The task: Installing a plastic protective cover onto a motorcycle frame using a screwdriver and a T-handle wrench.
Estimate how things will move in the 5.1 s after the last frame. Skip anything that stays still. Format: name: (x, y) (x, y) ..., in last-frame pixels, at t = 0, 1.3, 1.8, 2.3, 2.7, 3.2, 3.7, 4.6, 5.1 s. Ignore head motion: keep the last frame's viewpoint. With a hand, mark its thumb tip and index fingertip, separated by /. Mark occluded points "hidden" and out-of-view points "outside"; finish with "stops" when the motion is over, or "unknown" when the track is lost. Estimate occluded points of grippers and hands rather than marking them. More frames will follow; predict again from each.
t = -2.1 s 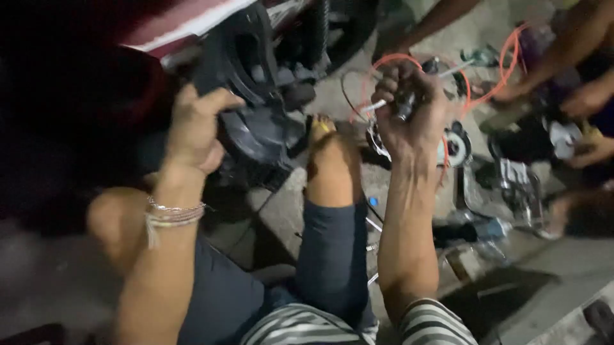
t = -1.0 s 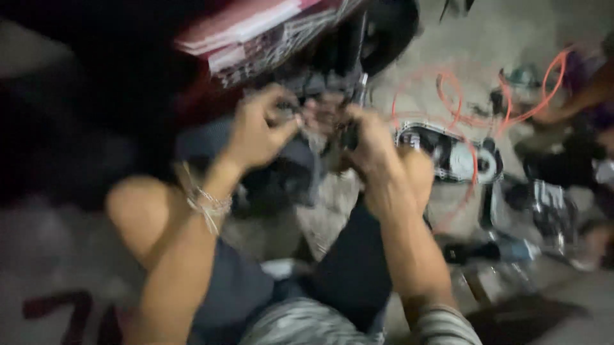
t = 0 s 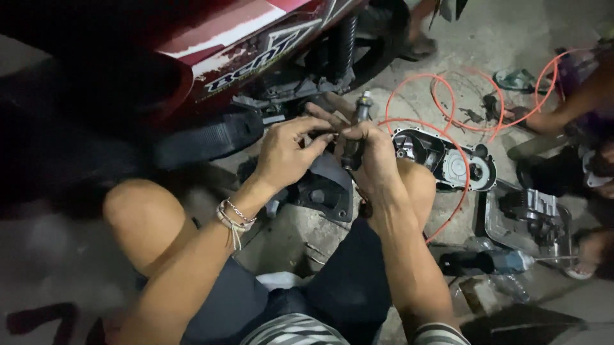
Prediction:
black plastic cover: (317, 187) (287, 163) (318, 182) (224, 121) (237, 125) (278, 146) (284, 150) (224, 126) (251, 127)
long screwdriver with dark handle: (356, 134) (355, 138) (377, 79) (300, 118) (290, 104) (308, 97) (335, 90) (313, 106) (317, 119)
left hand: (327, 136)/(332, 129) (304, 106)/(306, 103) (354, 142)/(352, 134) (198, 39)/(209, 37) (200, 40)/(210, 42) (285, 66)/(287, 62) (297, 72)/(299, 63) (221, 48)/(225, 36) (230, 44)/(231, 31)
right hand: (352, 134)/(329, 98) (357, 141)/(364, 141) (349, 88)/(366, 93) (327, 134)/(324, 117) (308, 131)/(306, 109) (316, 116)/(313, 103) (342, 101)/(333, 92) (332, 125)/(319, 99) (329, 129)/(313, 108)

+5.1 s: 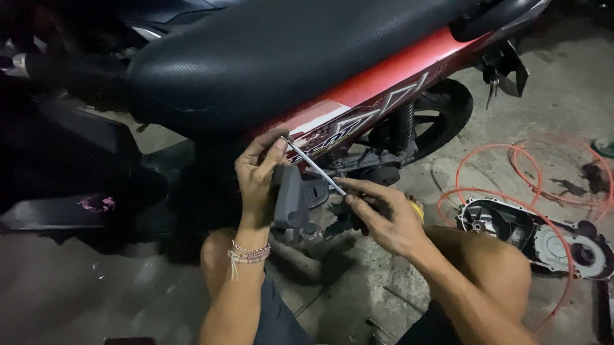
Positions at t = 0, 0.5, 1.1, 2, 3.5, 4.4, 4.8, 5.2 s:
black plastic cover: (293, 199) (290, 200) (281, 201) (315, 204) (351, 194) (335, 183) (326, 175) (317, 175)
long screwdriver with dark handle: (342, 193) (342, 195) (344, 195) (356, 211) (389, 192) (380, 209) (402, 203) (372, 237)
small silver screw: (284, 138) (290, 141) (287, 141) (318, 151) hidden hidden (371, 140) (343, 168)
left hand: (279, 143)/(281, 134) (285, 147)/(288, 135) (281, 145)/(285, 135) (314, 154)/(303, 128) (347, 153)/(351, 154) (337, 157)/(327, 149) (308, 142)/(302, 138) (310, 144)/(305, 146)
right hand: (353, 201)/(340, 185) (349, 201)/(336, 187) (356, 197)/(341, 185) (344, 196)/(338, 171) (385, 161)/(385, 135) (360, 179)/(353, 155) (387, 164)/(381, 143) (349, 203)/(336, 176)

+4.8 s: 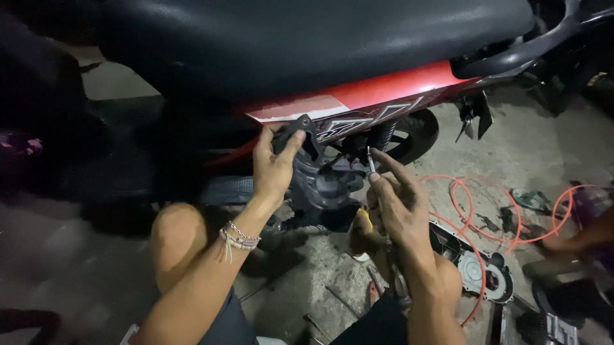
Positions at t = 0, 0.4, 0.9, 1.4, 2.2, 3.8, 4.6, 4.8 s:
black plastic cover: (315, 172) (309, 172) (293, 158) (296, 161) (299, 163) (294, 157) (268, 158) (257, 158)
long screwdriver with dark handle: (384, 216) (356, 244) (336, 256) (333, 255) (335, 258) (338, 221) (340, 280) hidden
T-handle wrench: (259, 292) (259, 292) (259, 292) (259, 292) (259, 292) (259, 292) (259, 292) (281, 259)
small silver screw: (368, 149) (338, 170) (296, 198) (292, 200) hidden hidden hidden hidden
left hand: (306, 136)/(298, 129) (312, 138)/(301, 138) (283, 140)/(286, 114) (302, 153)/(304, 121) (313, 155)/(307, 123) (300, 142)/(283, 119) unknown
right hand: (379, 176)/(376, 155) (339, 206)/(332, 177) (313, 229)/(300, 203) (309, 228)/(299, 202) (311, 225)/(302, 202) (326, 208)/(319, 190) (298, 282)/(300, 284) (277, 274)/(281, 278)

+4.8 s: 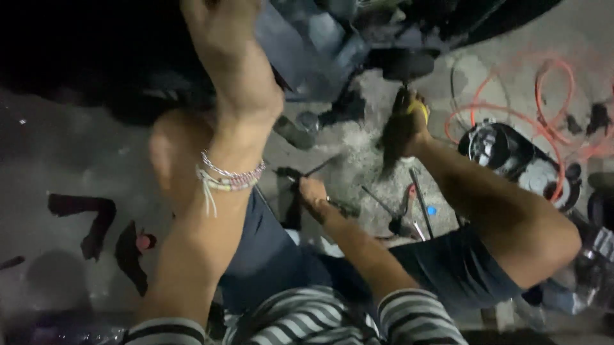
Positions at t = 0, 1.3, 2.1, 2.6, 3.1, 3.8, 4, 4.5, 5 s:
black plastic cover: (302, 48) (271, 16) (294, 45) (295, 44) (301, 55) (315, 65) (330, 76) (351, 93) (352, 98)
long screwdriver with dark handle: hidden (341, 221) (334, 219) (324, 227) (342, 222) hidden hidden hidden hidden
T-handle wrench: (309, 173) (293, 182) (305, 180) (305, 180) (305, 180) (482, 172) (458, 136) (407, 138) (401, 138)
left hand: outside outside outside outside outside outside (350, 14)/outside (384, 44)/(378, 8) (383, 46)/(376, 17)
right hand: (301, 183)/(306, 187) (316, 171)/(315, 183) (321, 209)/(320, 210) (308, 221)/(313, 229) (400, 136)/(408, 119) (412, 180)/(407, 162) (383, 154)/(386, 128) (346, 143)/(354, 125) (346, 144)/(353, 129)

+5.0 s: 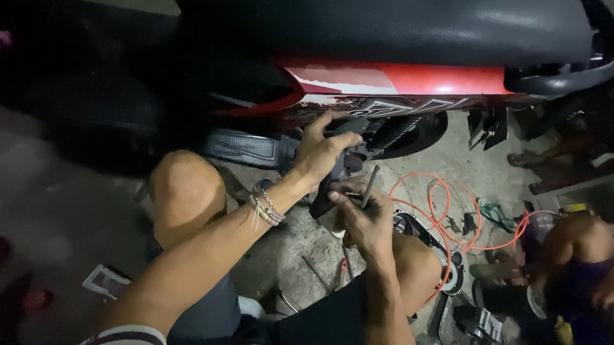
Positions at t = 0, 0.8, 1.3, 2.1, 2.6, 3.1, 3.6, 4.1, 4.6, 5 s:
black plastic cover: (338, 165) (343, 145) (340, 136) (338, 131) (332, 126) (327, 131) (329, 130) (313, 109) (301, 80) (313, 87)
long screwdriver with dark handle: hidden hidden hidden hidden hidden hidden (277, 286) (329, 232) (316, 208) (303, 209)
T-handle wrench: (366, 196) (365, 205) (362, 205) (354, 199) (354, 200) (370, 198) hidden hidden hidden hidden
small silver screw: hidden hidden hidden hidden hidden hidden (322, 161) (304, 138) (286, 121) (302, 134)
left hand: (364, 138)/(357, 120) (366, 136)/(359, 104) (357, 131)/(347, 98) (358, 129)/(346, 94) (351, 125)/(339, 88) (345, 119)/(337, 88) (325, 104)/(330, 79) (294, 72)/(296, 34) (258, 47)/outside (268, 75)/(276, 8)
right hand: (329, 196)/(334, 186) (330, 189)/(338, 185) (337, 187)/(342, 178) (336, 181)/(336, 178) (334, 180)/(336, 174) (339, 192)/(341, 186) (285, 297)/(274, 295) (332, 248)/(334, 220) (329, 255)/(329, 217) (314, 252)/(311, 220)

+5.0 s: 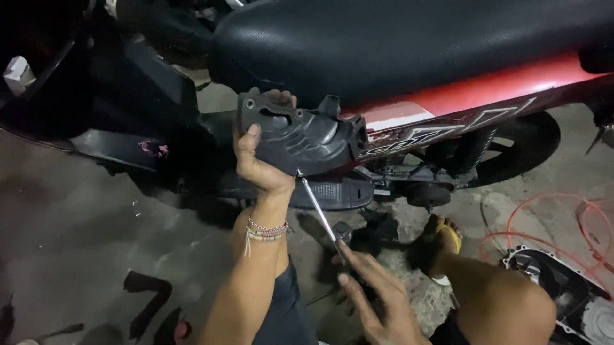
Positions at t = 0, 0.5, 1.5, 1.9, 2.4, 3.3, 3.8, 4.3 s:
black plastic cover: (299, 134) (303, 135) (304, 137) (304, 137) (292, 142) (278, 142) (263, 138) (274, 131)
long screwdriver with dark handle: (336, 241) (337, 242) (336, 245) (344, 257) (333, 268) (325, 268) (329, 257) (340, 254)
small silver screw: (299, 173) (301, 172) (302, 174) (305, 177) (285, 186) (284, 186) (270, 179) (276, 170)
left hand: (256, 136)/(255, 91) (258, 136)/(257, 89) (262, 137)/(260, 92) (267, 141)/(266, 91) (246, 155)/(247, 90) (248, 159)/(255, 99) (233, 157)/(238, 97) (240, 147)/(239, 112)
right hand: (342, 283)/(339, 251) (342, 284)/(339, 251) (345, 286)/(339, 251) (346, 287)/(344, 253) (337, 301)/(337, 272) (331, 303)/(330, 271) (345, 288)/(341, 262) (367, 301)/(347, 253)

